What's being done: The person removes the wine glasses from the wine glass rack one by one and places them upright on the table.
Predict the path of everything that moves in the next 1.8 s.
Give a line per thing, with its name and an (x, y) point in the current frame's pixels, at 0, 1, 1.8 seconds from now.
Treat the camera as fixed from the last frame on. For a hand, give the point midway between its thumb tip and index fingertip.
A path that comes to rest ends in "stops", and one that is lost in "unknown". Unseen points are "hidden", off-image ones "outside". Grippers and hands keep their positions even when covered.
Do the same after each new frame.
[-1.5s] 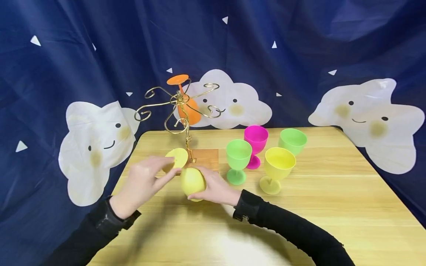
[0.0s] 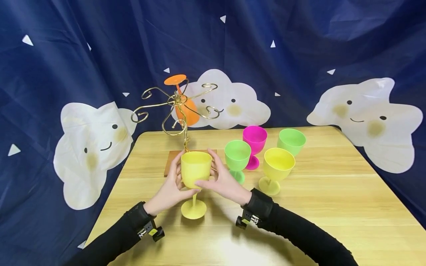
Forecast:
yellow plastic wine glass: (195, 180) (198, 190) (198, 191)
left hand: (189, 171) (192, 189) (163, 79)
right hand: (202, 165) (198, 187) (206, 127)

